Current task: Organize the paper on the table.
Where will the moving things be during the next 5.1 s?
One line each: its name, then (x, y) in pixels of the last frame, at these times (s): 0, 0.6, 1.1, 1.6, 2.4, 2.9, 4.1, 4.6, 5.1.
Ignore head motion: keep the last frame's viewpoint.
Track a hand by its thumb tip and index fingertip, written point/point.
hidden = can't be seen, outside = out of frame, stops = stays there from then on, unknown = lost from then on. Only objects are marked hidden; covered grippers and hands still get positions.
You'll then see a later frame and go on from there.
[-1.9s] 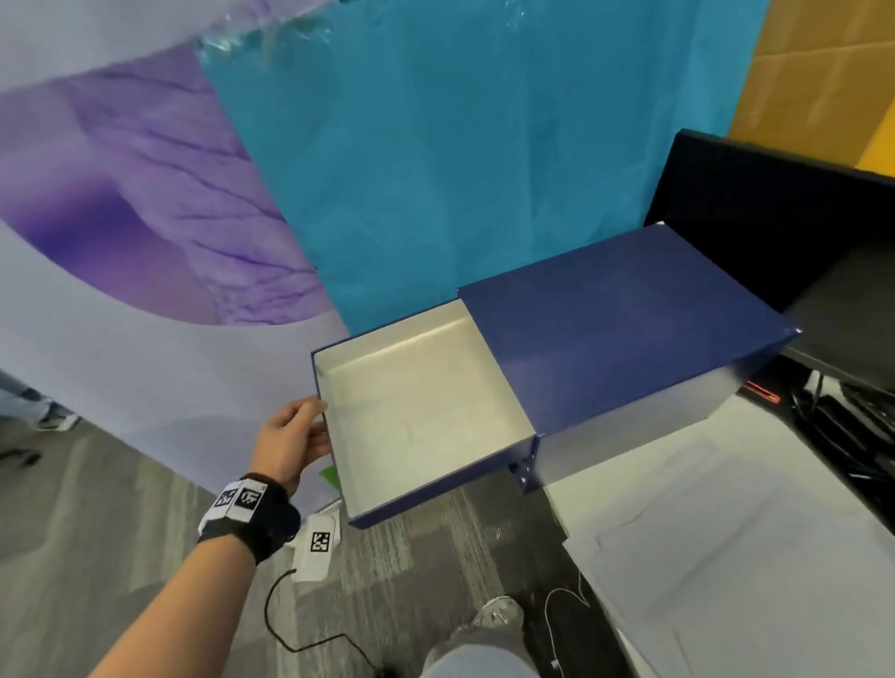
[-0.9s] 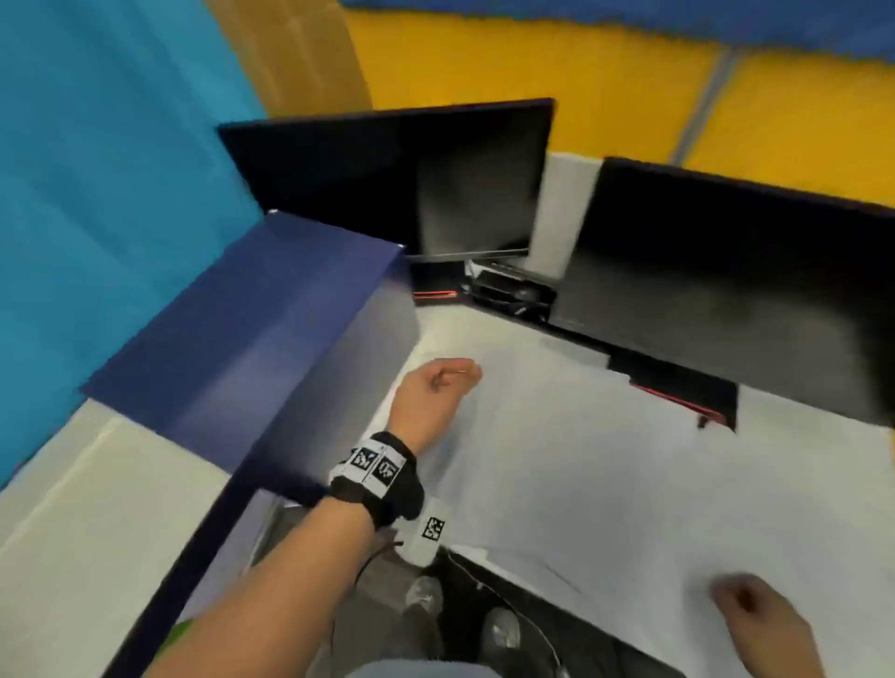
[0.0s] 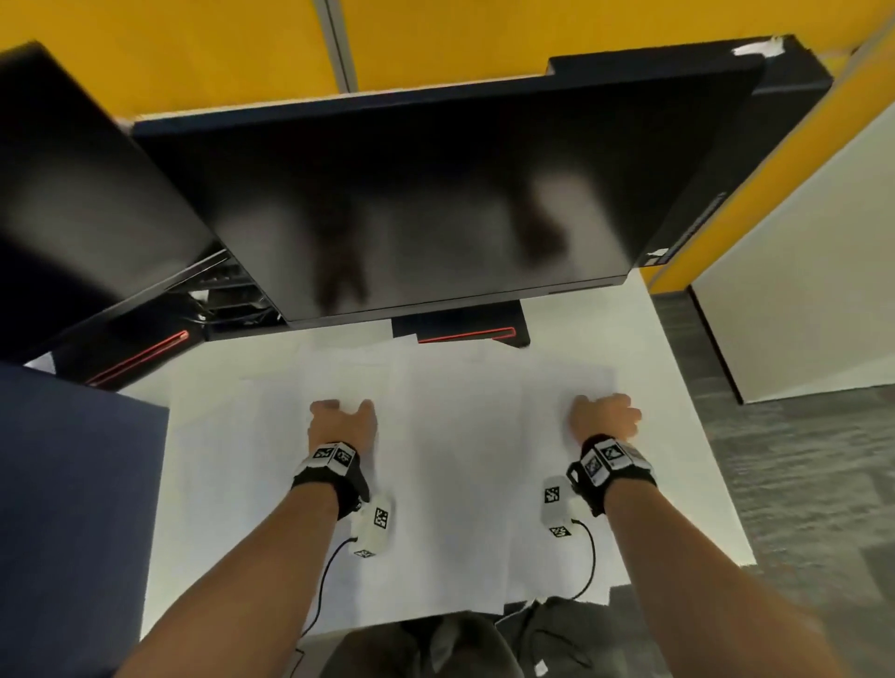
stack of white paper sheets: (447, 475) (416, 490) (398, 512) (376, 495) (352, 502) (362, 504) (336, 517) (338, 521) (347, 525)
left hand: (369, 403)/(335, 408) (356, 441)/(339, 442) (332, 452)/(321, 452) (344, 510)/(332, 525) (326, 440)/(317, 444) (354, 441)/(348, 442) (260, 475)/(205, 469) (309, 464)/(295, 460) (313, 520)/(308, 524)
right hand: (585, 403)/(612, 407) (532, 442)/(545, 426) (542, 461)/(552, 442) (524, 459)/(536, 478) (467, 419)/(475, 396) (475, 466)/(487, 439) (461, 451)/(490, 429) (454, 456)/(475, 427) (464, 491)/(490, 462)

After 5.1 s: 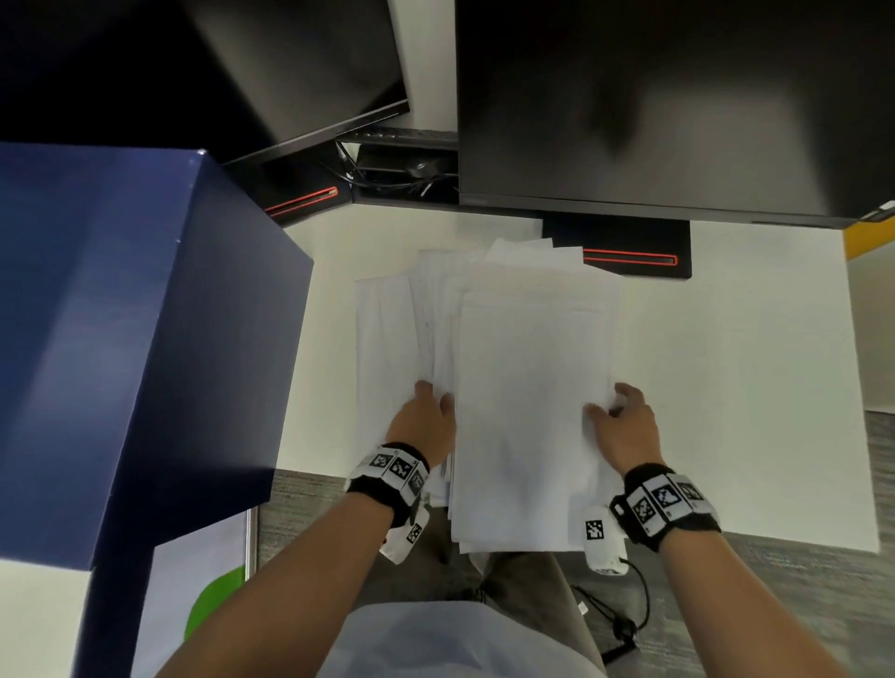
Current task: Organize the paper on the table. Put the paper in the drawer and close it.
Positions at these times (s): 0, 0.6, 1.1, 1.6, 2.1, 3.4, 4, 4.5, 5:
stack of white paper sheets: (515, 398) (514, 404) (512, 405) (490, 401) (485, 411) (477, 423) (476, 426) (475, 417) (475, 346)
left hand: (444, 392)/(432, 395) (434, 320)/(417, 319) (436, 328)/(430, 346) (430, 402)/(419, 415) (406, 318)/(395, 328) (389, 433)/(394, 445) (397, 441)/(398, 469) (459, 353)/(411, 350) (408, 355)/(405, 325)
right hand: (589, 405)/(616, 386) (593, 329)/(620, 346) (585, 337)/(619, 333) (554, 407)/(588, 389) (551, 327)/(591, 324) (572, 463)/(578, 452) (557, 472)/(555, 472) (499, 377)/(553, 363) (523, 392)/(536, 353)

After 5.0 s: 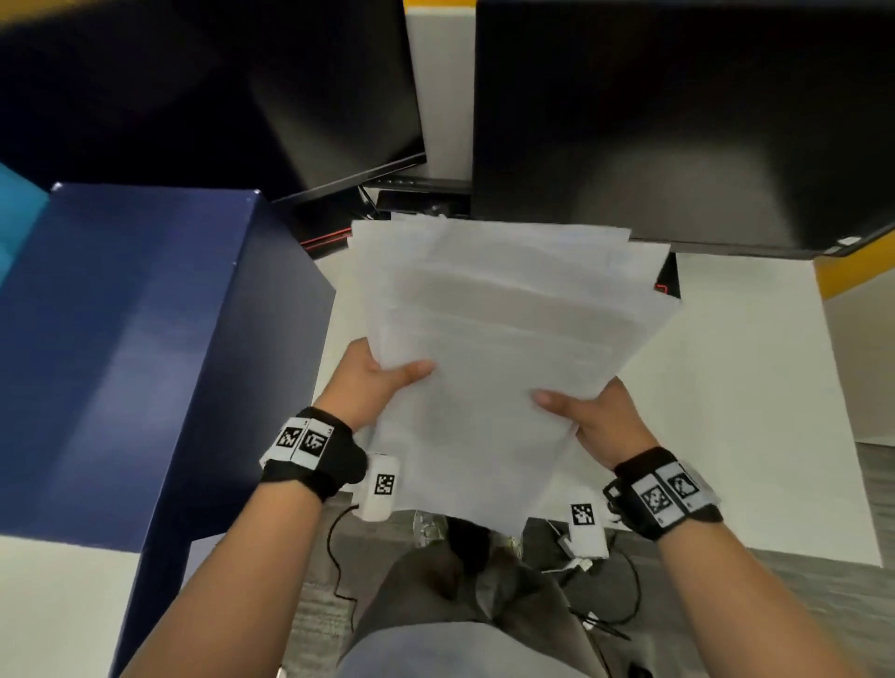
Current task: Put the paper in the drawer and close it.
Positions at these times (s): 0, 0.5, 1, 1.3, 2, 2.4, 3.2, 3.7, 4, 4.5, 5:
stack of white paper sheets: (489, 356) (583, 248) (571, 288) (549, 318) (558, 315) (551, 313) (549, 299) (555, 317) (548, 321) (509, 297) (542, 291)
left hand: (430, 364)/(427, 339) (473, 292)/(458, 286) (480, 302)/(459, 270) (478, 307)/(464, 280) (473, 229)/(456, 225) (486, 300)/(449, 226) (477, 290)/(462, 262) (475, 233)/(467, 245) (476, 236)/(476, 248) (460, 253)/(452, 250) (419, 294)/(419, 288)
right hand: (534, 396)/(544, 364) (643, 306)/(662, 297) (639, 328)/(681, 288) (615, 332)/(646, 299) (670, 242)/(667, 258) (624, 300)/(673, 251) (612, 315)/(629, 287) (657, 251)/(652, 271) (604, 324)/(631, 289) (571, 285)/(583, 271) (630, 332)/(647, 316)

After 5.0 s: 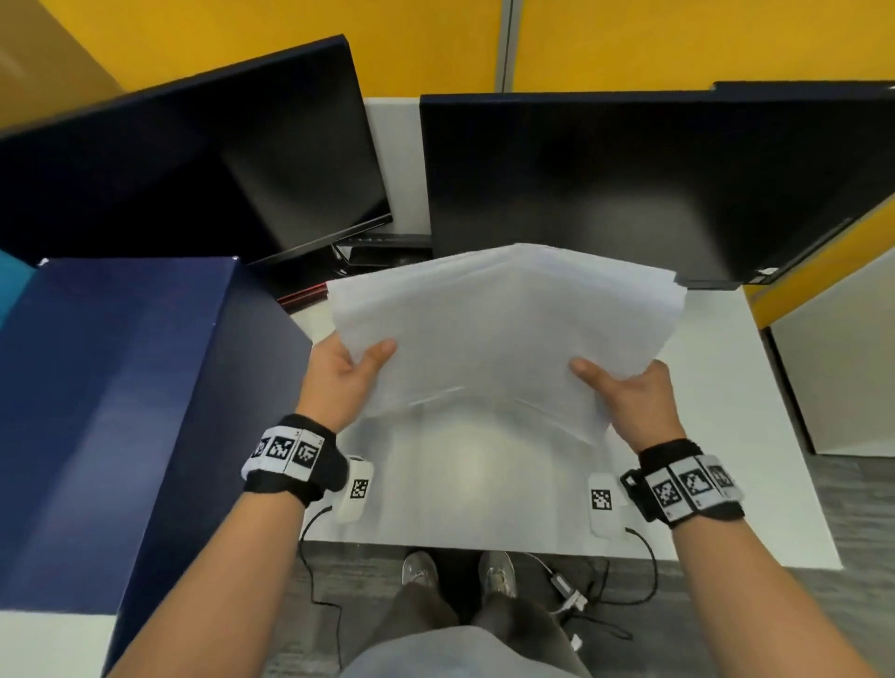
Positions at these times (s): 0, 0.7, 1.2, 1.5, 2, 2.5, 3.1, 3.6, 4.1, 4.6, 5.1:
stack of white paper sheets: (496, 333) (507, 358) (500, 377) (502, 374) (503, 366) (504, 364) (510, 368) (494, 365) (514, 328) (528, 355) (519, 342)
left hand: (386, 342)/(386, 336) (420, 364)/(410, 349) (413, 367)/(402, 361) (397, 335)/(392, 337) (426, 375)/(394, 335) (424, 372)/(409, 342) (429, 367)/(409, 345) (430, 339)/(413, 337) (446, 313)/(354, 250) (481, 372)/(459, 344) (463, 390)/(454, 382)
right hand: (577, 365)/(591, 349) (584, 381)/(599, 359) (573, 385)/(588, 376) (595, 351)/(608, 349) (597, 361)/(616, 342) (580, 375)/(599, 350) (582, 378)/(600, 364) (599, 342)/(603, 355) (561, 329)/(564, 311) (552, 379)/(567, 354) (535, 396)/(548, 384)

